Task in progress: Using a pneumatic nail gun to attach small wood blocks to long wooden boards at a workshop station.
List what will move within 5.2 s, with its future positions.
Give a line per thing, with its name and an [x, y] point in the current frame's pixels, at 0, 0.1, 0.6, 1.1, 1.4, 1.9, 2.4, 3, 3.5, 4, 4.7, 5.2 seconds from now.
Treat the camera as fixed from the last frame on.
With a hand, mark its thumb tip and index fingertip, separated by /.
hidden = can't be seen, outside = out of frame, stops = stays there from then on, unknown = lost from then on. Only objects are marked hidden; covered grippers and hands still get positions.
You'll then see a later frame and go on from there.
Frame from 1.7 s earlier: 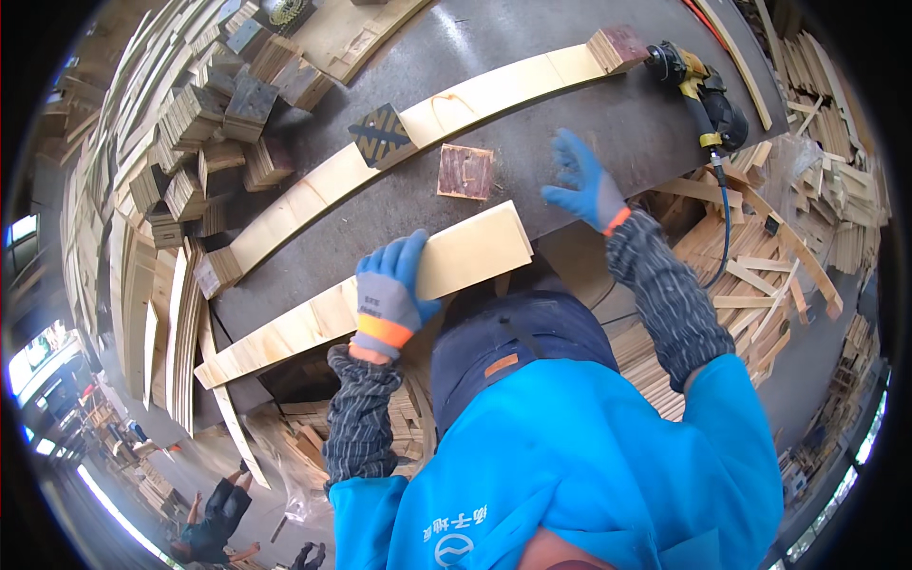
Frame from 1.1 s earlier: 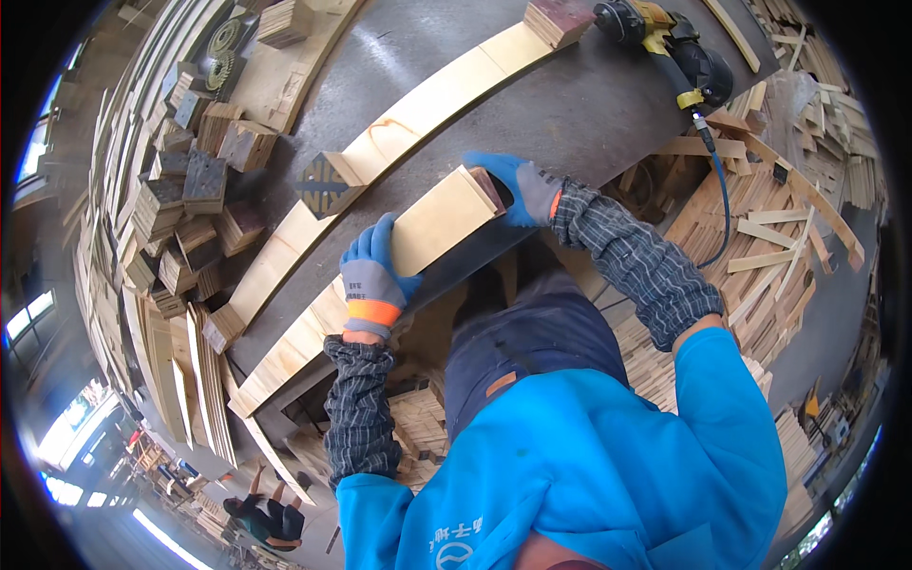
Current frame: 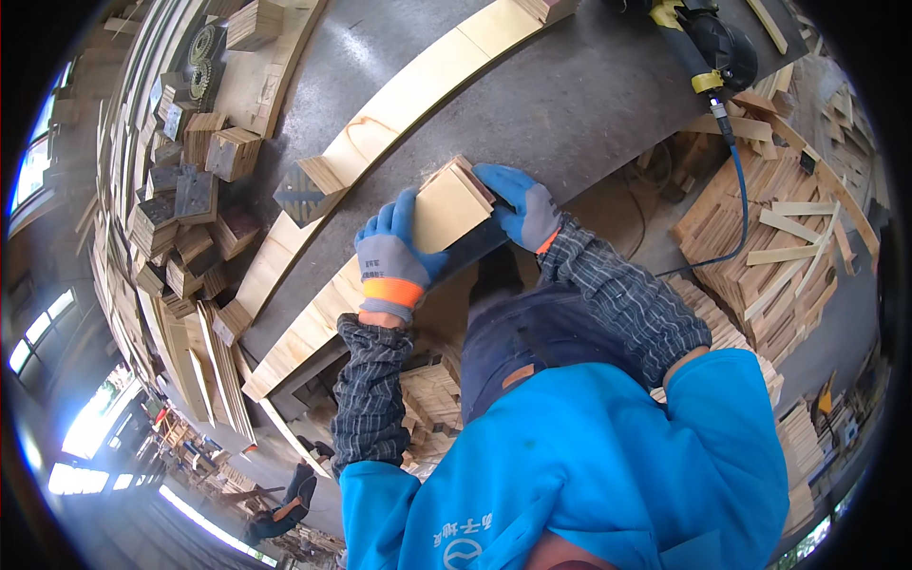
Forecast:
long pale wooden board: [339, 296] [340, 297] [344, 292] [343, 291] [342, 291] [345, 290] [346, 287] [317, 315] [351, 278] [349, 281] [347, 290] [344, 294]
red-faced plywood block: [475, 181] [474, 181] [471, 177] [471, 176] [469, 173] [463, 165] hidden hidden hidden hidden hidden hidden
yellow pneumatic nail gun: [698, 40] [698, 40] [698, 40] [698, 40] [698, 40] [698, 40] [698, 40] [698, 40] [698, 40] [698, 40] [675, 4] [727, 82]
left hand: [442, 241]/[413, 190] [443, 240]/[415, 190] [440, 236]/[413, 191] [440, 234]/[413, 190] [440, 235]/[413, 191] [447, 232]/[410, 188] [444, 230]/[412, 186] [449, 259]/[398, 180] [462, 223]/[429, 179] [460, 222]/[429, 177] [464, 223]/[434, 175] [467, 220]/[437, 172]
right hand: [499, 207]/[482, 174] [499, 203]/[480, 171] [500, 208]/[480, 173] [499, 217]/[479, 174] [501, 207]/[479, 173] [475, 210]/[479, 173] [475, 209]/[478, 176] [475, 208]/[476, 178] [480, 208]/[481, 178] [527, 160]/[529, 119] [674, 41]/[698, 20] [752, 168]/[751, 167]

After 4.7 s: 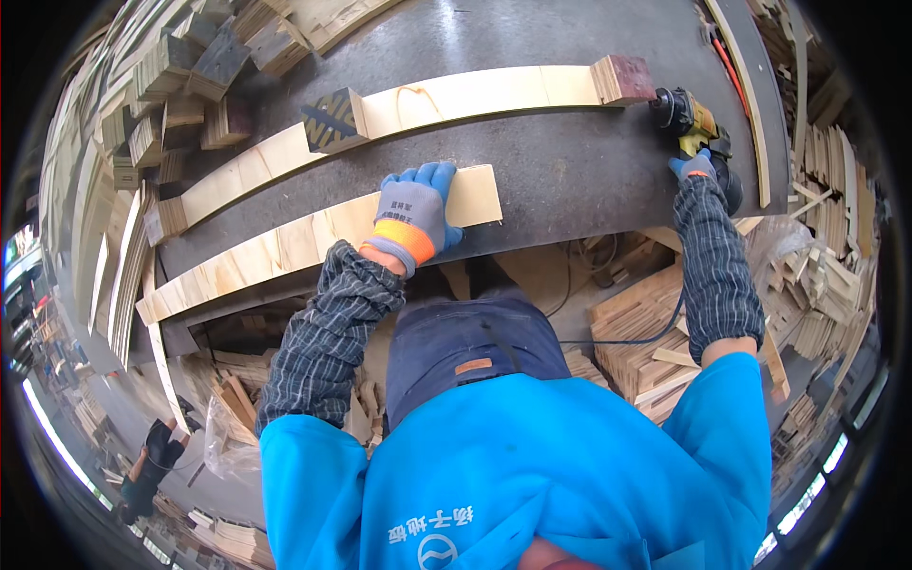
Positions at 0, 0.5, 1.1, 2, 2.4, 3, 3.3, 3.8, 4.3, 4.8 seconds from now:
long pale wooden board: [316, 237] [310, 239] [297, 243] [291, 244] [293, 243] [246, 271] [238, 279] [230, 257] [237, 302] [251, 289]
yellow pneumatic nail gun: [697, 135] [721, 215] [540, 238] [523, 244] [712, 213] [683, 153] [685, 169] stops
left hand: [454, 224]/[452, 170] [457, 223]/[454, 169] [463, 220]/[458, 169] [461, 216]/[456, 172] [465, 209]/[457, 177] [341, 235]/[281, 234] [256, 264]/[272, 258] [246, 224]/[267, 233] [208, 301]/[213, 295] [220, 282]/[231, 276]
right hand: [679, 161]/[707, 155] [714, 270]/[712, 269] [565, 308]/[560, 301] [534, 331]/[529, 286] [705, 256]/[702, 248] [689, 174]/[706, 155] [484, 209]/[477, 149] [328, 239]/[295, 185] [406, 244]/[370, 194] [420, 254]/[394, 184]

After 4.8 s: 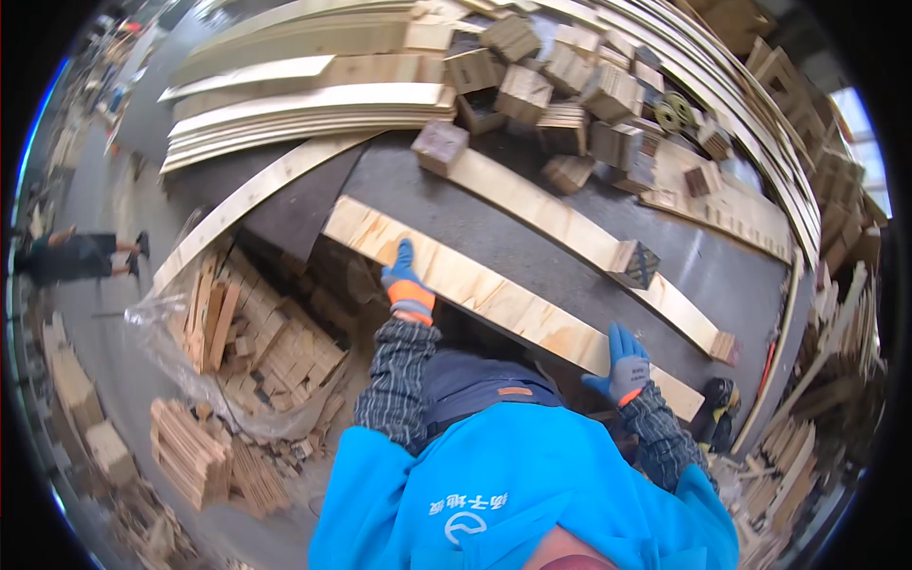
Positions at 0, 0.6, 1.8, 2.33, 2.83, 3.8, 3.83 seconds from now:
long pale wooden board: [510, 305] [511, 310] [412, 228] [391, 222] [380, 226] stops
dark-faced plywood block: [564, 128] [563, 120] [395, 226] stops
left hand: [405, 240]/[406, 242] [441, 275]/[437, 271] [481, 288]/[503, 279] [423, 257]/[386, 225] [427, 257]/[396, 229] stops
right hand: [596, 372]/[623, 325] [537, 136]/[593, 105] [423, 261]/[432, 197] [424, 253]/[431, 193] [424, 259]/[429, 201] stops

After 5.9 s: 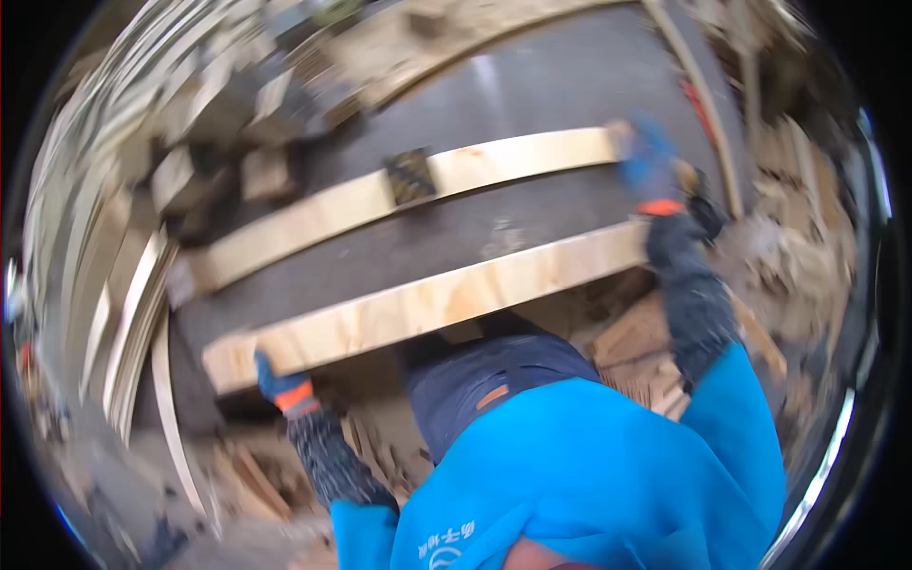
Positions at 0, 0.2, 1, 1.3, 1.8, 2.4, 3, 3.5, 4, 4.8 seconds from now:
long pale wooden board: [435, 299] [419, 300] [396, 288] [374, 297] [323, 322] [379, 323] [320, 320] [382, 307] [437, 298] [417, 312]
yellow pneumatic nail gun: [695, 199] [683, 187] [708, 169] [625, 167] [153, 430] [167, 434] [147, 437] [642, 195] [678, 171] [688, 179]
dark-faced plywood block: hidden hidden hidden [244, 359] [260, 349] [262, 345] [259, 348] hidden hidden [227, 344]
gray-faced plywood block: [191, 151] [191, 151] [191, 151] [191, 151] [191, 151] [191, 151] [191, 151] [191, 151] [191, 151] [272, 113]
left hand: [260, 350]/[271, 330] [261, 352]/[262, 339] [266, 326]/[264, 315] [274, 317]/[268, 309] [288, 310]/[280, 302] [289, 309]/[289, 302] [289, 311]/[284, 302] [283, 350]/[295, 331] [375, 331]/[389, 321] [395, 329]/[414, 327]
right hand: [615, 168]/[619, 139] [683, 193]/[693, 180] [701, 171]/[708, 173] [672, 186]/[664, 179] [204, 384]/[215, 375] [210, 388]/[226, 381] [201, 395]/[214, 386] [671, 242]/[668, 229] [686, 192]/[692, 185] [297, 134]/[301, 57]

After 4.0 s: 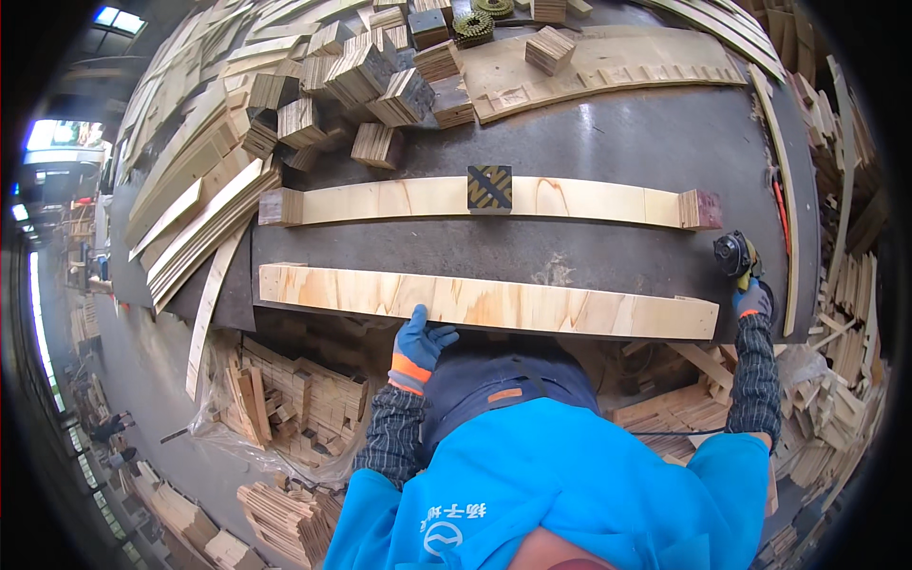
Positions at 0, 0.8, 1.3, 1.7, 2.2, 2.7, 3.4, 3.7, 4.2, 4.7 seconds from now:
long pale wooden board: [482, 302] [460, 307] [463, 307] [474, 310] [480, 308] [552, 293] [529, 176] [509, 182] [530, 188] [547, 186]
dark-faced plywood block: hidden [288, 267] [290, 266] [289, 265] [290, 263] [308, 249] hidden hidden hidden hidden
gray-faced plywood block: [403, 97] [401, 99] [553, 135] [522, 187] [520, 189] [552, 184] hidden hidden hidden hidden
left hand: [418, 308]/[433, 306] [435, 313]/[453, 319] [437, 315]/[456, 324] [425, 316]/[444, 317] [424, 309]/[442, 296] [406, 296]/[424, 273] [495, 181]/[506, 200] [485, 186]/[497, 213] [514, 213]/[506, 160] [518, 204]/[529, 155]
right hand: [743, 289]/[751, 284] [410, 121]/[430, 58] [570, 164]/[567, 98] [541, 209]/[526, 153] [535, 212]/[523, 152] [627, 321]/[622, 249] [665, 212]/[662, 162] [651, 215]/[647, 165] [634, 217]/[629, 166] [626, 217]/[623, 163]

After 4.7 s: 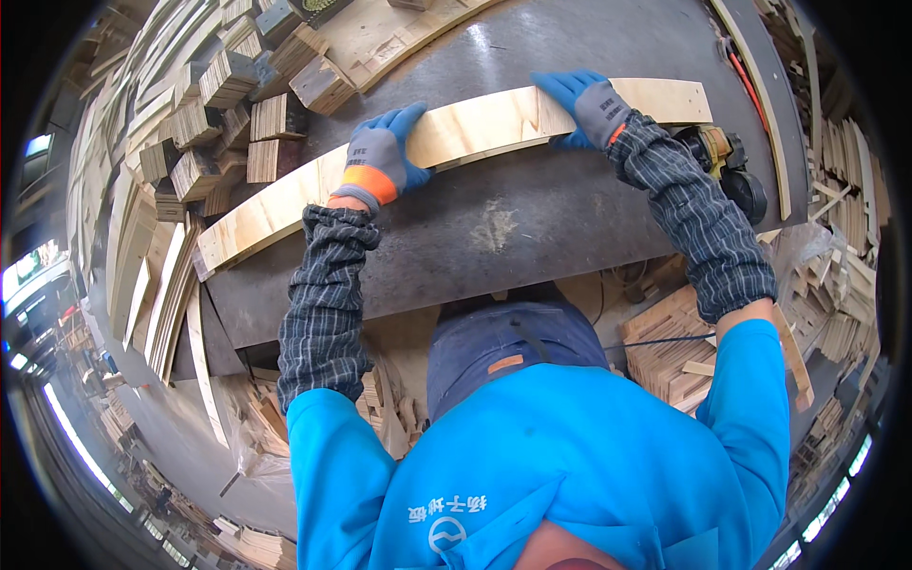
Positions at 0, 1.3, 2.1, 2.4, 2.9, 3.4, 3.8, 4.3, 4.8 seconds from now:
long pale wooden board: [453, 131] [453, 136] [454, 136] [443, 142] [446, 140] [447, 142] [452, 133] [372, 128] [378, 107]
yellow pneumatic nail gun: [722, 164] [717, 168] [643, 172] [500, 118] [492, 155] [520, 134] [795, 191] [744, 177] hidden
left hand: [427, 162]/[420, 106] [428, 166]/[414, 112] [437, 165]/[424, 114] [443, 166]/[429, 114] [447, 166]/[431, 114] [446, 169]/[431, 112] [447, 161]/[434, 109] [456, 144]/[434, 104] [483, 135]/[464, 134]
right hand: [560, 134]/[535, 76] [702, 193]/[728, 168] [653, 266]/[650, 257] [530, 200]/[535, 188] [522, 230]/[532, 225] [535, 228]/[542, 227] [780, 209]/[781, 198] [709, 117]/[724, 78] [649, 86]/[624, 34]

